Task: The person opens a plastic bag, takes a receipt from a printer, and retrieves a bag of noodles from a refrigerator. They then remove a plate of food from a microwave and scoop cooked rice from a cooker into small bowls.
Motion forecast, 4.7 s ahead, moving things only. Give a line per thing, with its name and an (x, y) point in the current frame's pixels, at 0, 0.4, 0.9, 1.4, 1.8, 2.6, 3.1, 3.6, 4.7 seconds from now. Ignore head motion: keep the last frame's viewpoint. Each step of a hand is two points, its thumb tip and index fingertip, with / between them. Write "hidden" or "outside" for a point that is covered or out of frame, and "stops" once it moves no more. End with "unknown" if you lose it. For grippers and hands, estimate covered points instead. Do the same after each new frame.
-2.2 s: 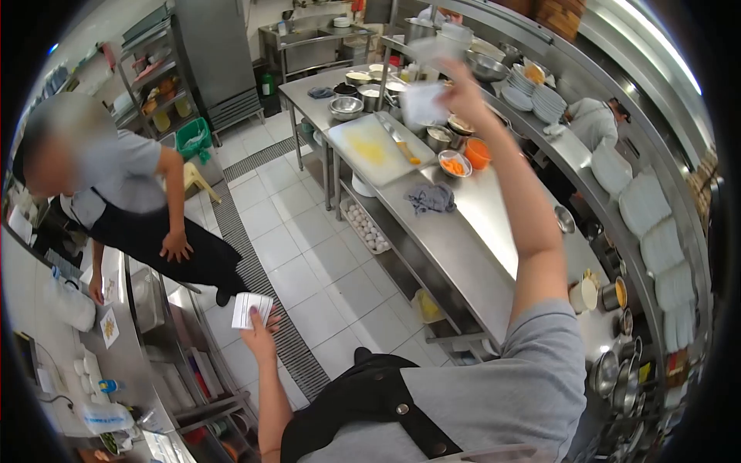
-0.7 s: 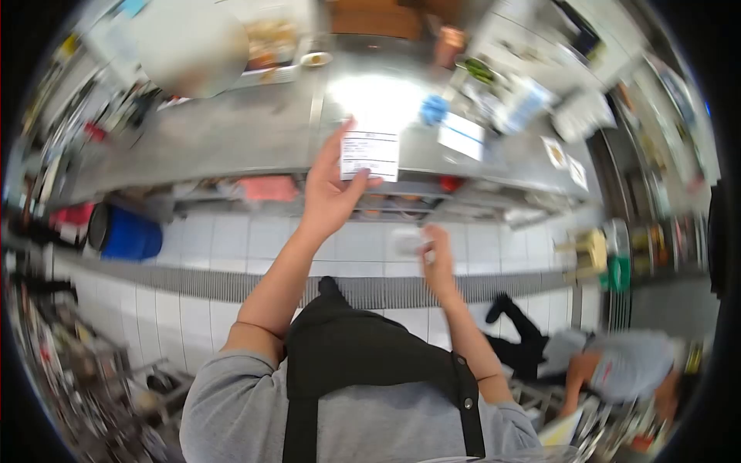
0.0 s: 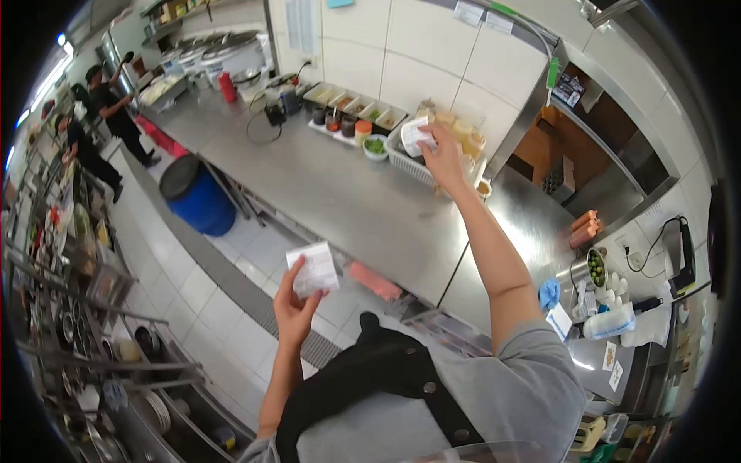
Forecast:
white paper order receipt: (313, 269) (287, 221) (155, 221) (102, 193) (83, 188) (54, 197) (33, 182) (22, 194) hidden
white paper order receipt: (417, 135) outside (460, 16) hidden hidden hidden hidden hidden hidden
left hand: (320, 292)/(302, 258) (294, 237)/(278, 212) (163, 229)/(147, 220) (108, 198)/(97, 192) (86, 192)/(79, 188) (55, 198)/(54, 197) (36, 182)/(32, 182) (24, 192)/(21, 197) (100, 90)/(100, 88)
right hand: (428, 141)/(425, 130) (446, 2)/(445, 1) (447, 9)/(453, 12) (193, 193)/(192, 184) (206, 198)/(211, 194) (155, 185)/(158, 184) (140, 157)/(141, 157) (118, 147)/(119, 147) (93, 115)/(96, 110)

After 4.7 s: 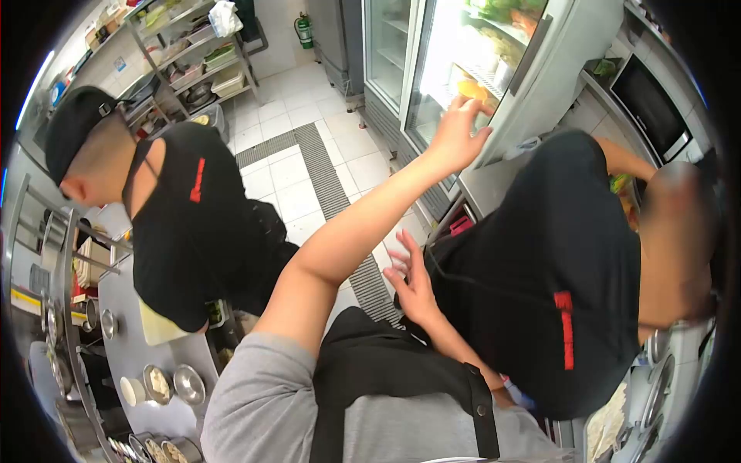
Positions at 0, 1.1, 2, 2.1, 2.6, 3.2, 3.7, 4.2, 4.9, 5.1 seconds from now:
glass refrigerator door: (475, 75) (400, 2) (349, 11) (347, 7) (339, 1) (411, 6) (411, 6) (411, 6) (411, 6) hidden
clear bag of noodles: hidden hidden hidden hidden hidden (467, 41) (650, 128) (673, 155) (646, 125) (592, 93)
black microwave door: (646, 104) (646, 104) (646, 104) (646, 104) (646, 104) (646, 104) (646, 104) (650, 114) (638, 85) (620, 64)
left hand: (488, 131)/(489, 112) (376, 31)/(372, 27) outside outside (354, 114)/(351, 116) (440, 110)/(440, 115) (458, 112)/(458, 116) (416, 128)/(414, 131) (434, 133)/(434, 135) (434, 131)/(434, 134)
right hand: (386, 271)/(407, 233) (460, 137)/(478, 139) (515, 51)/(523, 51) (522, 54)/(530, 55) (533, 53)/(541, 55) (472, 43)/(473, 37) (647, 115)/(655, 134) (668, 146)/(674, 163) (637, 115)/(655, 136) (591, 89)/(611, 91)

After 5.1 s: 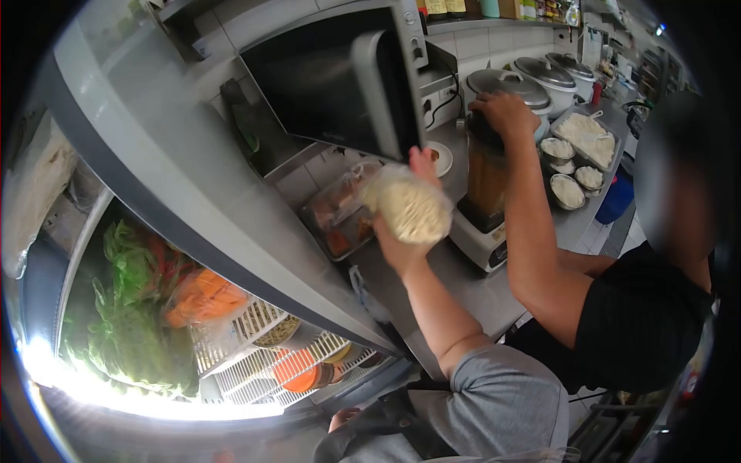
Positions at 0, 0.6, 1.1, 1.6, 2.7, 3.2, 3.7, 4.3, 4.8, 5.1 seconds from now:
clear bag of noodles: (409, 208) (394, 423) (231, 435) (248, 431) (299, 398) (307, 391) (307, 390) (313, 389) (315, 396) (314, 406)
black microwave door: (336, 87) (281, 139) stops
translucent plastic food cover: hidden (327, 56) (310, 52) (309, 52) (331, 63) (346, 66) (360, 23) (300, 6) stops
white plate of pork belly slabs: hidden (312, 69) (312, 69) (312, 69) (312, 69) (312, 69) (312, 69) (310, 66) (330, 57) (349, 49)
left hand: (356, 411)/(354, 407) (355, 420)/(340, 357) (254, 447)/(217, 413) (276, 446)/(234, 420) (315, 408)/(274, 408) (320, 404)/(278, 405) (323, 402)/(280, 395) (330, 402)/(289, 398) (332, 409)/(291, 403) (331, 415)/(286, 414)
right hand: (381, 200)/(414, 155) (371, 407)/(348, 381) (340, 39)/(341, 44) (337, 49)/(333, 47) (370, 84)/(369, 77) (395, 89)/(392, 79) (411, 59)/(410, 49) (329, 60)/(344, 60) (321, 65)/(332, 64) (347, 55)/(356, 57)

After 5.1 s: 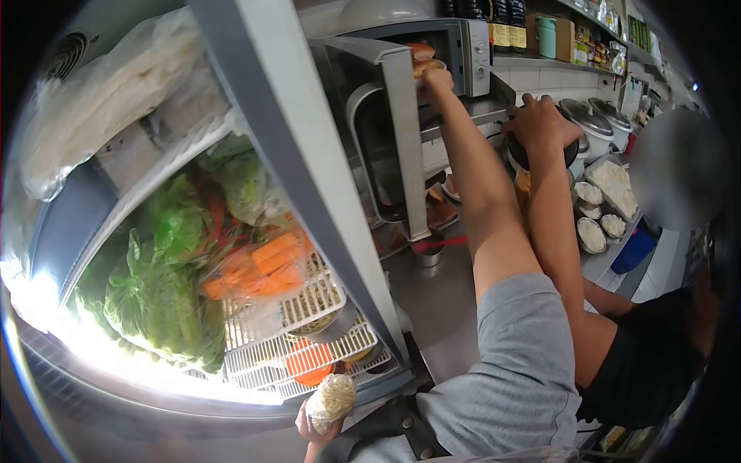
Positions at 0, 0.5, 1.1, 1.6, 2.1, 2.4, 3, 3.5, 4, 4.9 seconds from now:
clear bag of noodles: (331, 400) (322, 401) (357, 398) (400, 384) (489, 245) (404, 61) (450, 80) hidden hidden hidden
black microwave door: (388, 139) (388, 139) (388, 139) (388, 139) (388, 139) (388, 139) (388, 139) (421, 77) (403, 71) (403, 71)
white plate of pork belly slabs: (425, 65) (452, 128) (455, 282) (441, 294) stops
left hand: (344, 412)/(302, 404) (330, 420)/(294, 404) (359, 418)/(327, 405) (402, 397)/(385, 381) (447, 361)/(421, 296) (452, 362)/(452, 335) (448, 312)/(442, 280) (433, 385)/(438, 368) (412, 383)/(413, 370) (393, 405)/(395, 396)
right hand: (422, 70)/(429, 73) (478, 135)/(474, 137) (482, 306)/(481, 298) (459, 314)/(462, 312) (493, 243)/(500, 222) (414, 49)/(417, 55) (405, 254)/(404, 219) (491, 92)/(501, 87) (483, 72)/(488, 80) (519, 176)/(522, 184)

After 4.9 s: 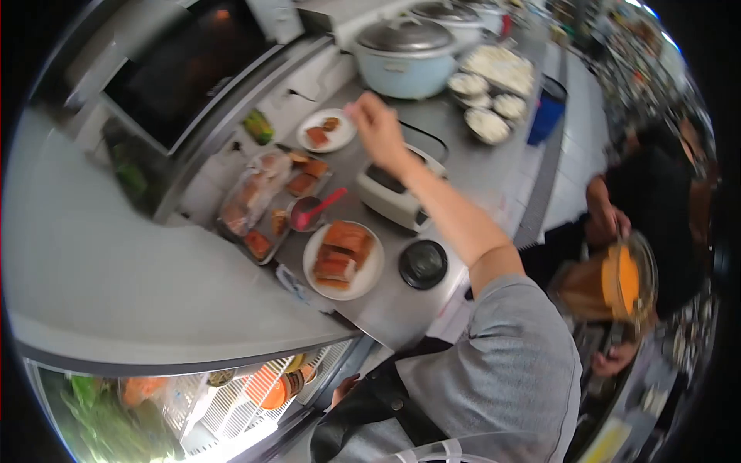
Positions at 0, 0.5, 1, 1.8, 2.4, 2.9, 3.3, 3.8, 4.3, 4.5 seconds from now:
left hand: (361, 385)/(359, 374) (410, 390)/(415, 374) (474, 395)/(477, 380) (655, 275)/(655, 261) (693, 167)/(694, 155) (683, 216)/(684, 224) (637, 117)/(640, 119) (616, 100)/(615, 99) (596, 73)/(595, 74) (589, 68)/(588, 68)
right hand: (349, 108)/(358, 115) (436, 374)/(446, 366) (523, 429)/(520, 432) (625, 316)/(627, 301) (630, 237)/(627, 232) (618, 172)/(611, 166) (589, 139)/(588, 140) (619, 166)/(621, 169) (608, 48)/(607, 46) (600, 37)/(598, 35)

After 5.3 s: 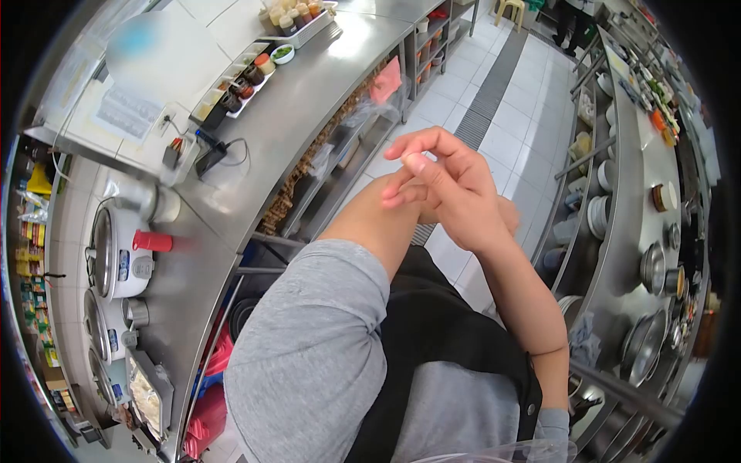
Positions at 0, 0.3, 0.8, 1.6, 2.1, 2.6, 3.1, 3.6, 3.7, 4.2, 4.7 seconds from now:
left hand: (491, 227)/(488, 226) (469, 165)/(469, 164) (369, 154)/(366, 152) (497, 13)/(499, 14) (441, 2)/(437, 4) outside outside outside outside outside outside
right hand: (411, 156)/(403, 157) (532, 122)/(533, 126) (500, 230)/(499, 242) outside outside outside outside outside outside outside outside

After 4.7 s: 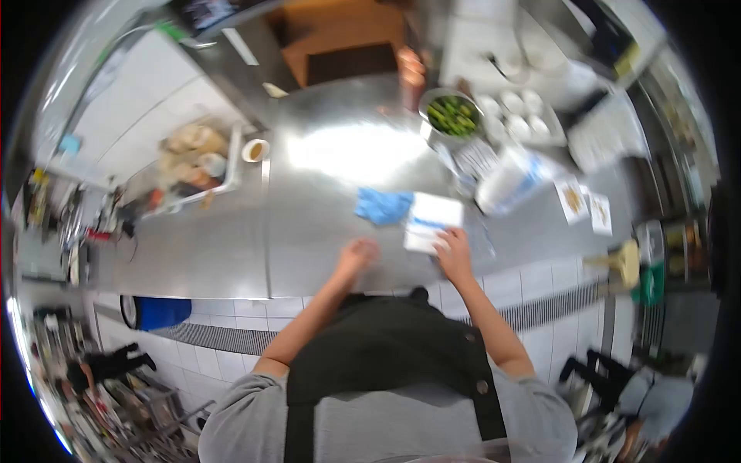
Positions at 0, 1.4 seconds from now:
small clear plastic bag: (477, 241) (363, 208)
left hand: (370, 246)/(373, 243) (294, 228)/(296, 210)
right hand: (436, 247)/(439, 237) (293, 236)/(311, 194)

